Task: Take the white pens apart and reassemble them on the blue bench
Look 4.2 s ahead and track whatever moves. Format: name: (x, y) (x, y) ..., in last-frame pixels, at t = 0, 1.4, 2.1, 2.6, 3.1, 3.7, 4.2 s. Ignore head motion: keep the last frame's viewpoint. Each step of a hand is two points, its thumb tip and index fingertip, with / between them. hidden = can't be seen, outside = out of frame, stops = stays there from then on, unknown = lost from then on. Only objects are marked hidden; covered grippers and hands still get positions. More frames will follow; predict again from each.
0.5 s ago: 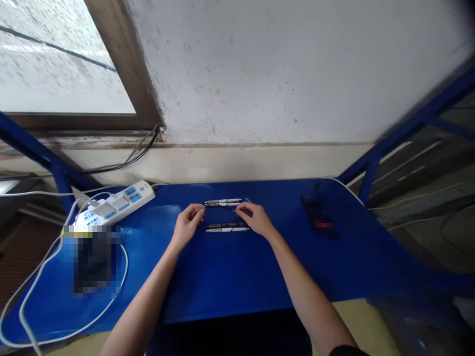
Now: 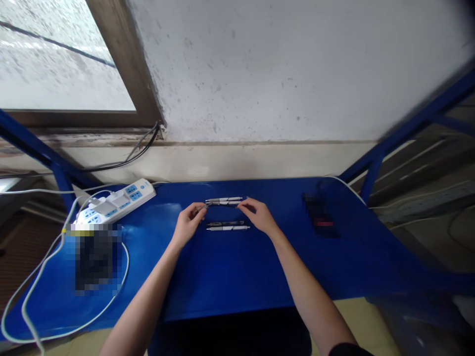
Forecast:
gray pen: (233, 206) (253, 201) (225, 206) stops
right hand: (241, 206)/(238, 208) (255, 203)/(255, 205) (243, 202)/(238, 206) (239, 205)/(234, 206) (239, 204)/(235, 209) stops

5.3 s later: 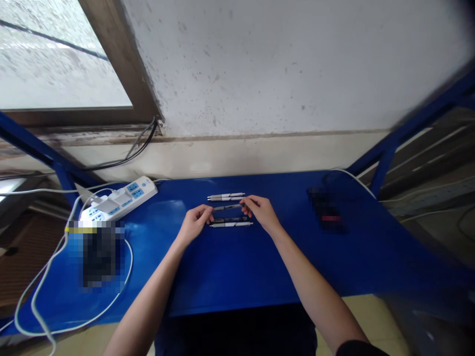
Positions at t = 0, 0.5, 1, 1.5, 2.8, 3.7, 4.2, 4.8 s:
left hand: (214, 210)/(215, 213) (214, 210)/(214, 212) (211, 209)/(211, 204) (210, 208)/(210, 204) (212, 216)/(218, 212) (207, 206)/(207, 199) stops
right hand: (244, 198)/(240, 204) (243, 199)/(240, 205) (250, 192)/(239, 199) (247, 197)/(236, 200) (238, 212)/(233, 211) (250, 202)/(246, 196) stops

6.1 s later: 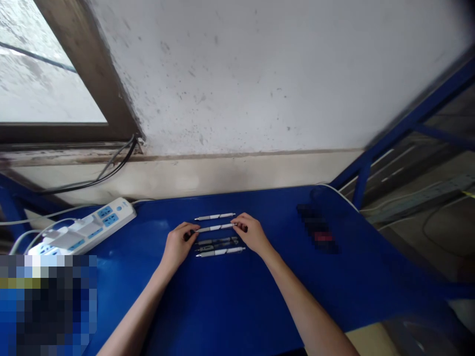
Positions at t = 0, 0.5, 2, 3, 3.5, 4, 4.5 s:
white pen barrel: (220, 227) (218, 226) (216, 223) (218, 224) (236, 216) (234, 210) (234, 207)
white pen's gray grip section: (203, 229) (203, 226) (199, 224) (201, 227) (193, 224) (189, 222) (186, 216)
left hand: (198, 231)/(201, 228) (196, 226)/(200, 225) (197, 228)/(199, 224) (195, 226)/(197, 235) (190, 223)/(191, 222) (185, 221)/(186, 220) (185, 220)/(187, 215)
right hand: (234, 225)/(230, 224) (232, 226)/(229, 226) (231, 222)/(230, 221) (232, 218)/(231, 220) (245, 211)/(246, 212) (244, 212)/(245, 212) (241, 216)/(236, 213)

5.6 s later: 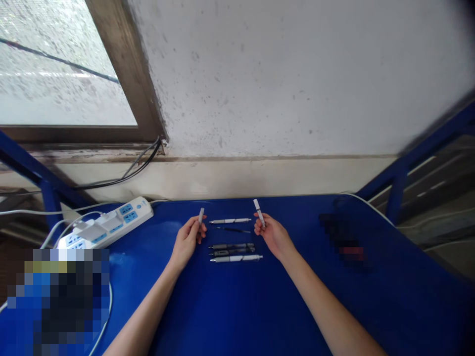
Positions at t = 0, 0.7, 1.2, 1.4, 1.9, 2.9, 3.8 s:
white pen's gray grip section: (200, 216) (204, 220) (204, 217) (205, 218) (207, 219) (206, 219) (212, 227)
left hand: (202, 220)/(207, 217) (207, 224)/(204, 224) (205, 222)/(209, 222) (206, 222)/(210, 222) (208, 223)/(211, 225) (209, 225)/(206, 223) (211, 228)/(211, 229)
right hand: (262, 218)/(257, 215) (255, 219)/(253, 218) (262, 218)/(259, 219) (264, 220)/(262, 221) (264, 222)/(262, 218) (247, 229)/(246, 233) (253, 227)/(251, 231)

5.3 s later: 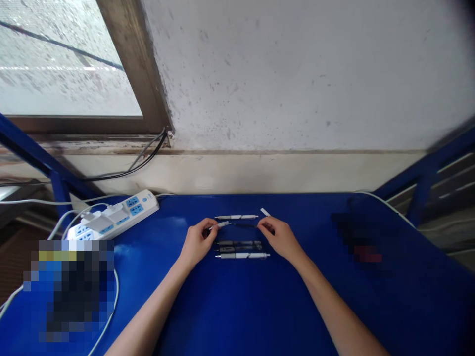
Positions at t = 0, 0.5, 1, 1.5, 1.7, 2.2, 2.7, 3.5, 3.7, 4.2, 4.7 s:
white pen's gray grip section: (220, 225) (217, 222) (220, 224) (219, 224) (220, 224) (221, 224) (221, 225) (217, 221) stops
left hand: (218, 226)/(220, 228) (215, 224)/(216, 225) (217, 226)/(219, 228) (217, 226)/(219, 228) (217, 225)/(218, 228) (217, 226)/(219, 228) (218, 227)/(220, 229) (216, 223)/(219, 226) (211, 217)/(216, 225) (213, 221)/(215, 222) (215, 222)/(215, 223)

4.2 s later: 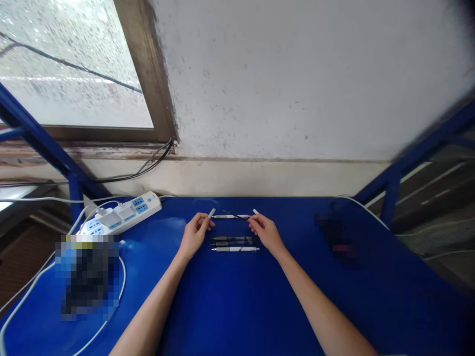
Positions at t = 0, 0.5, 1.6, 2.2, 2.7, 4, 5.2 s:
thin dark ink refill: (237, 217) (237, 215) (236, 216) (236, 216) (236, 217) (234, 219) (227, 214)
right hand: (249, 219)/(249, 222) (250, 220)/(249, 223) (250, 218)/(250, 222) (251, 218)/(251, 221) (250, 218)/(249, 222) (252, 219)/(250, 220) (265, 219)/(265, 220)

